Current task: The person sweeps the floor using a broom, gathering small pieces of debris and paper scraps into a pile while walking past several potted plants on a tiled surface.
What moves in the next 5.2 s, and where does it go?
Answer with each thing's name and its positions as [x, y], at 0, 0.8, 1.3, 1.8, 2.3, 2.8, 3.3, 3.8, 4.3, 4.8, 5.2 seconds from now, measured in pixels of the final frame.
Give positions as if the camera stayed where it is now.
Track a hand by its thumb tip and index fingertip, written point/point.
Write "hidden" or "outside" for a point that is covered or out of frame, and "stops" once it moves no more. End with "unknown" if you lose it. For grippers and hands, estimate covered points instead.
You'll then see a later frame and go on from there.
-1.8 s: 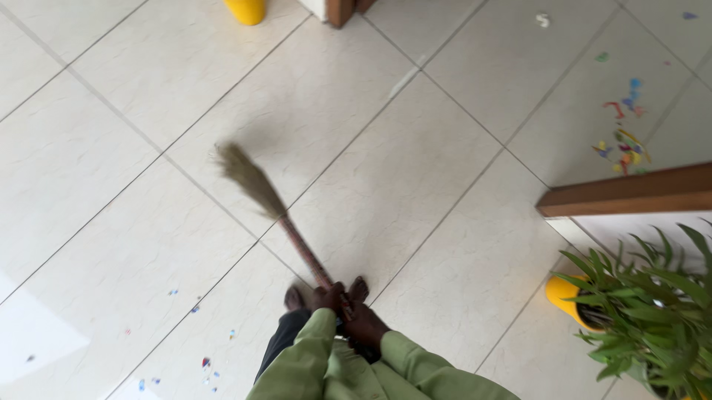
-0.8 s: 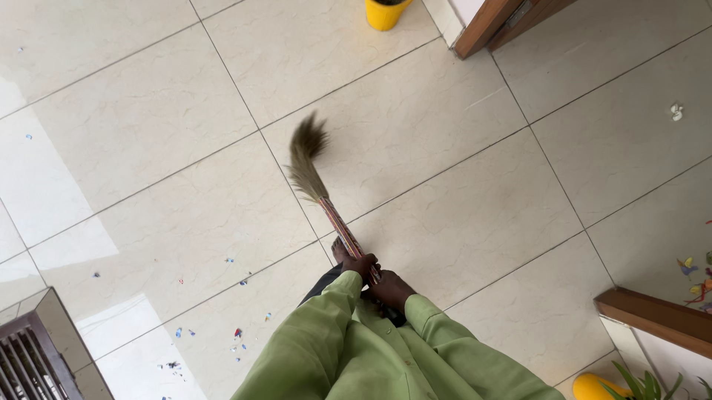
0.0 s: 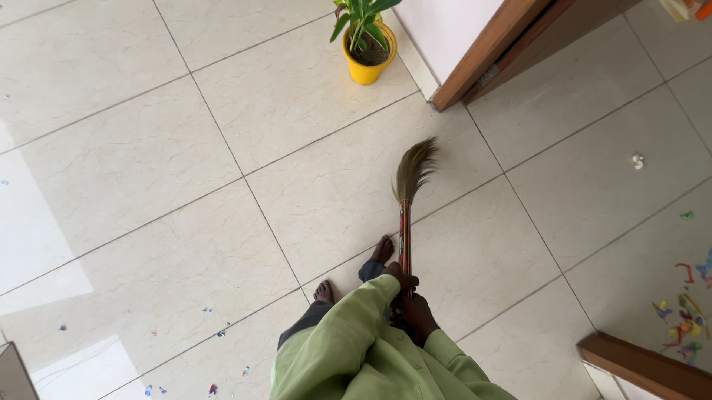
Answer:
grass broom with red patterned handle: [406, 207] [365, 136] [329, 147] [291, 80] [289, 75] [234, 46] [249, 82] [206, 96] [247, 131] [207, 193] [295, 251]
left hand: [419, 282]/[406, 282] [409, 211]/[398, 216] [379, 202]/[371, 209] [356, 145]/[345, 154] [340, 132]/[334, 141] [326, 81]/[317, 96] [325, 89]/[323, 106] [304, 87]/[300, 105] [320, 103]/[318, 109] [285, 130]/[288, 146] [315, 171]/[325, 175]
right hand: [392, 300]/[392, 303] [402, 235]/[407, 235] [366, 210]/[372, 215] [345, 160]/[350, 160] [319, 129]/[325, 138] [322, 81]/[328, 82] [323, 92]/[329, 95] [315, 96]/[320, 94] [336, 115]/[341, 115] [319, 129]/[312, 128] [340, 146]/[330, 150]

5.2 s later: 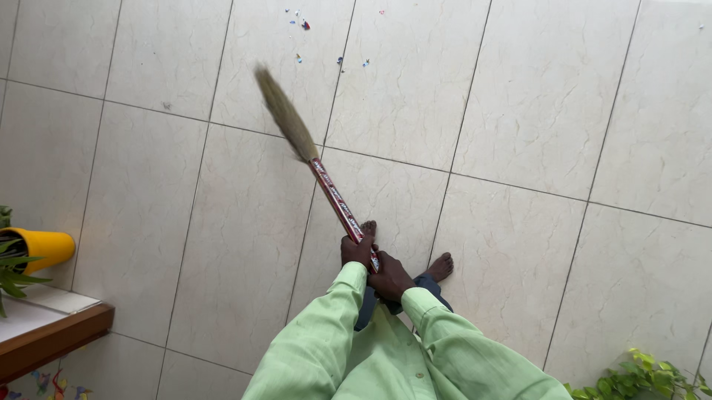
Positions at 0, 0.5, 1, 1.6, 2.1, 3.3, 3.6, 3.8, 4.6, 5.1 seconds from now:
grass broom with red patterned handle: [315, 162] [454, 200] [471, 164] [341, 190] [475, 169] [416, 137] [365, 123] [302, 133] [449, 79] [323, 63]
left hand: [371, 233]/[363, 237] [477, 293]/[457, 285] [475, 269]/[458, 255] [404, 248]/[392, 252] [462, 259]/[446, 249] [418, 227]/[408, 220] [397, 219]/[388, 212] [370, 205]/[357, 207] [451, 166]/[437, 165] [391, 143]/[381, 147]
right hand: [362, 273]/[372, 261] [459, 315]/[461, 313] [449, 290]/[456, 286] [397, 280]/[405, 270] [434, 267]/[438, 270] [390, 240]/[397, 243] [373, 247]/[383, 239] [352, 237]/[363, 219] [426, 176]/[429, 183] [377, 165]/[386, 154]

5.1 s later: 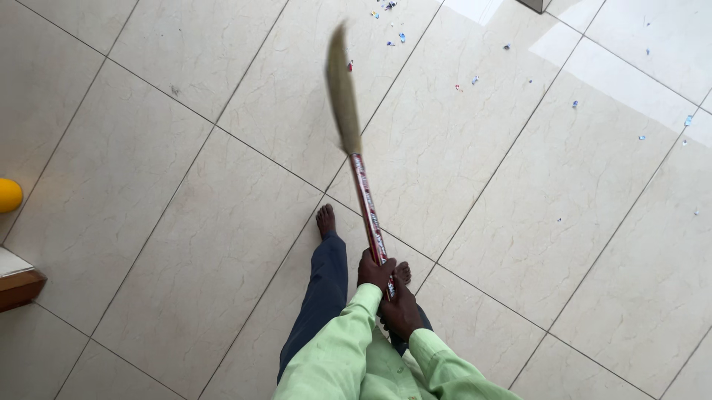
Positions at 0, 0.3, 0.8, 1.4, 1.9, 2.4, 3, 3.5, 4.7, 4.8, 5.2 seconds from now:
grass broom with red patterned handle: [356, 158] [283, 162] [401, 137] [289, 77] [387, 85] [463, 66] outside outside outside outside [518, 33]
small colourful paper scraps: [389, 39] [389, 39] [392, 12] [403, 7] [403, 7] [403, 7] [403, 7] [403, 7] [403, 7] [403, 7] outside
left hand: [394, 258]/[384, 255] [348, 230]/[339, 231] [385, 228]/[375, 217] [339, 170]/[320, 168] [402, 170]/[395, 161] [422, 161]/[414, 153] [303, 54]/[293, 46] [336, 81]/[322, 81] [395, 69]/[378, 69] [420, 86]/[403, 83] [443, 109]/[436, 103]
right hand: [375, 295]/[387, 276] [335, 263]/[346, 252] [349, 224]/[361, 223] [312, 191]/[327, 181] [378, 182]/[382, 188] [396, 157]/[397, 165] [285, 69]/[302, 71] [309, 80]/[312, 87] [366, 66]/[369, 73] [393, 76]/[391, 84] [417, 85]/[415, 94]

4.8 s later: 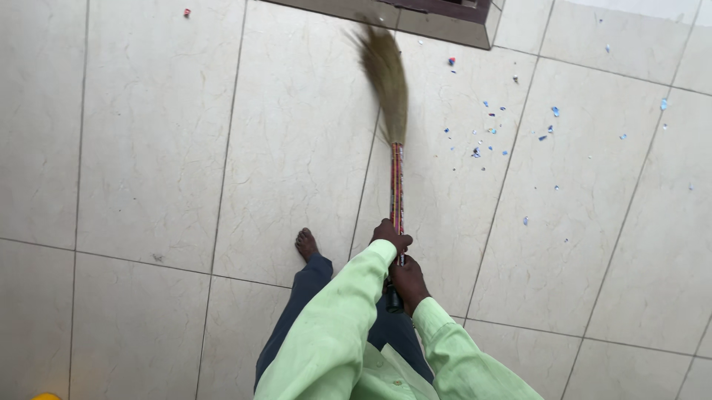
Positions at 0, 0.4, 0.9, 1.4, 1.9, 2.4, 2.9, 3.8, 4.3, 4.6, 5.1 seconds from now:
grass broom with red patterned handle: [397, 148] [493, 176] [316, 103] [139, 66] [315, 89] [391, 129] [415, 133] [501, 176] [401, 185] [481, 234] [651, 203]
small colourful paper scraps: [489, 136] [559, 136] [519, 145] [519, 145] [519, 145] [519, 145] [519, 145] [519, 145] [519, 145] [519, 145] [622, 164]
left hand: [411, 239]/[392, 230] [444, 270]/[433, 252] [366, 215]/[355, 208] [231, 142]/[228, 150] [334, 182]/[322, 179] [384, 229]/[357, 221] [400, 243]/[383, 233] [449, 269]/[435, 254] [414, 266]/[407, 269] [476, 319]/[460, 306] [588, 290]/[570, 275]
right hand: [388, 265]/[387, 264] [417, 277]/[414, 273] [351, 254]/[358, 239] [208, 171]/[229, 154] [305, 199]/[307, 204] [337, 242]/[339, 240] [370, 271]/[377, 261] [429, 291]/[428, 291] [406, 304]/[411, 300] [468, 349]/[473, 340] [598, 314]/[589, 316]

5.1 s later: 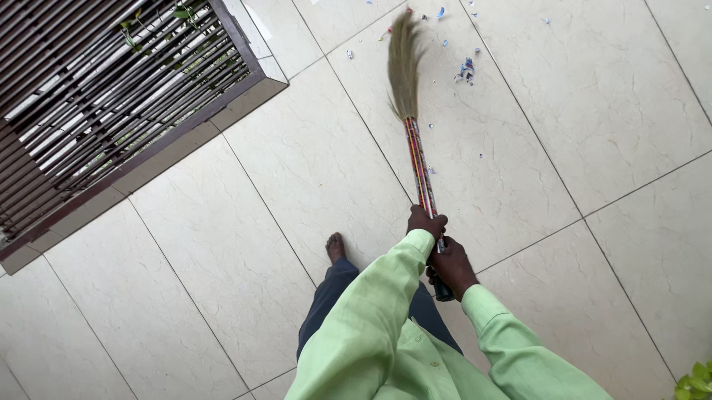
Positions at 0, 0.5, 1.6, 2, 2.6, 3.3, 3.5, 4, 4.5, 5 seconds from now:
grass broom with red patterned handle: [411, 123] [344, 138] [339, 85] [314, 14] outside outside outside outside outside outside
left hand: [443, 217]/[426, 215] [389, 218]/[374, 218] [372, 168]/[356, 168] [363, 121]/[351, 126] [402, 86]/[384, 85] [341, 53]/[332, 62] [341, 50]/[333, 59] outside outside/[297, 1] outside
right hand: [425, 247]/[428, 252] [370, 243]/[379, 240] [341, 188]/[345, 190] [337, 139]/[345, 138] [382, 90]/[385, 101] [323, 54]/[335, 55] [311, 41]/[324, 45] outside/[330, 8] outside outside

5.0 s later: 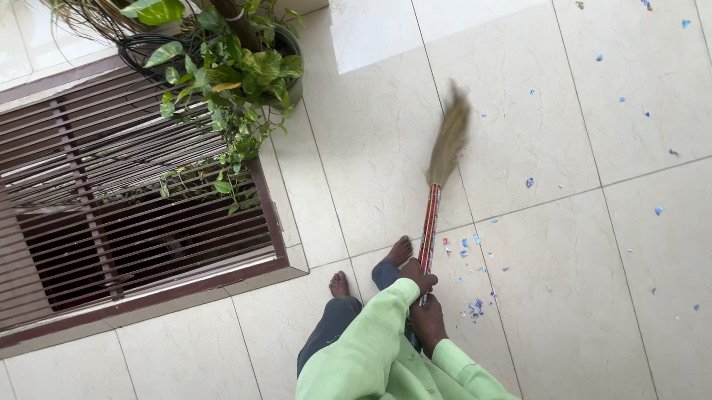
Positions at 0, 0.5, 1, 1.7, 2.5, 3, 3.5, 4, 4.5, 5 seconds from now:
grass broom with red patterned handle: [435, 189] [325, 178] [405, 186] [339, 147] [356, 42] [376, 45] outside outside outside outside
left hand: [434, 279]/[421, 274] [382, 245]/[377, 252] [435, 269]/[420, 266] [396, 211]/[389, 214] [386, 141]/[371, 144] [398, 133]/[382, 134] [423, 64]/[410, 56] [439, 64]/[424, 70] [449, 33]/[434, 39] [436, 17]/[419, 26]
right hand: [410, 297]/[413, 300] [376, 281]/[383, 266] [421, 298]/[422, 295] [387, 242]/[394, 239] [360, 158]/[367, 155] [373, 136]/[373, 140] [397, 84]/[404, 91] [423, 61]/[423, 69] [429, 36]/[435, 40] outside/[427, 7]

